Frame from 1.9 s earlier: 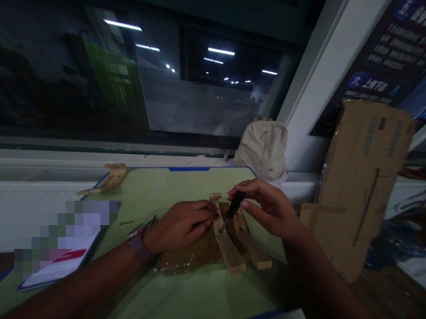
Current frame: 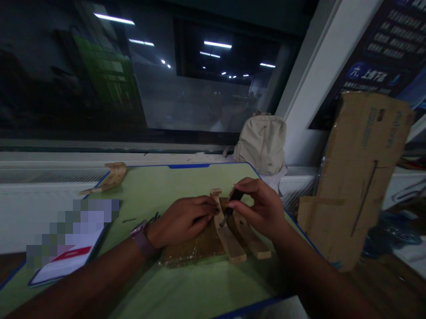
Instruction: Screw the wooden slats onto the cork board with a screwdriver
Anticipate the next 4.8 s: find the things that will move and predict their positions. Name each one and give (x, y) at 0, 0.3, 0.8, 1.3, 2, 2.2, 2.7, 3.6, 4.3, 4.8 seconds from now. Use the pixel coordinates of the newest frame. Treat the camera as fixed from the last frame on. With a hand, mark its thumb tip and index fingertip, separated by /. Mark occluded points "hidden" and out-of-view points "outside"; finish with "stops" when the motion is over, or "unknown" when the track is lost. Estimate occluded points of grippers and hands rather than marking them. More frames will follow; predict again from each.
right hand: (230, 205)/(236, 191) (238, 200)/(239, 193) (235, 197)/(226, 185) (235, 195)/(228, 187) (236, 192)/(232, 187) (233, 195)/(231, 186) (233, 197)/(224, 189) (233, 204)/(227, 196) (240, 200)/(234, 197) (235, 201)/(228, 192)

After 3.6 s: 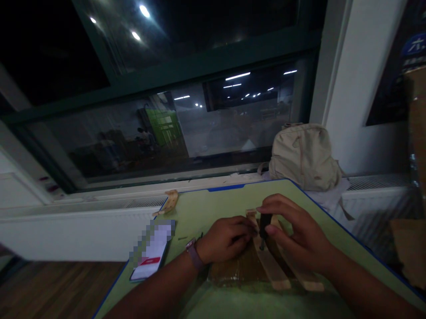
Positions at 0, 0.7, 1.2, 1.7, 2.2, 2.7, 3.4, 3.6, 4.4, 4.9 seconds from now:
right hand: (266, 224)/(257, 215) (272, 220)/(264, 217) (267, 220)/(258, 212) (264, 217)/(265, 209) (264, 219)/(254, 208) (267, 218)/(256, 211) (268, 220)/(263, 215) (265, 217)/(265, 213) (273, 215)/(269, 215) (269, 211)/(261, 207)

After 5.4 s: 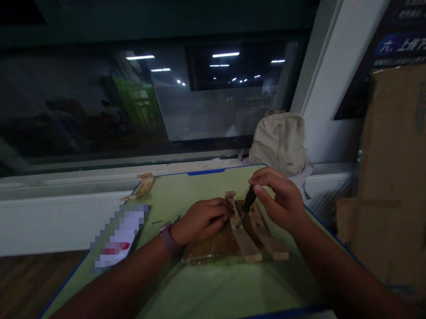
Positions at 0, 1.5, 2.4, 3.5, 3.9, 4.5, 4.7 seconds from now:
black-handled screwdriver: (247, 205) (239, 209) (246, 206) (242, 208) stops
right hand: (251, 189)/(248, 189) (243, 202)/(243, 193) (244, 193)/(252, 188) (242, 201)/(242, 189) (241, 203)/(239, 190) (243, 201)/(244, 192) (246, 199)/(241, 189)

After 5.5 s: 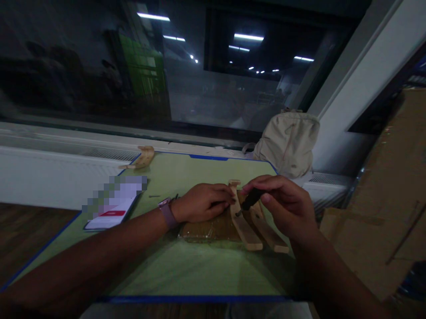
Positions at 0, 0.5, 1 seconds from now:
black-handled screwdriver: (248, 202) (250, 196) (254, 195)
right hand: (260, 195)/(256, 188) (258, 194)/(251, 179) (262, 188)/(259, 182)

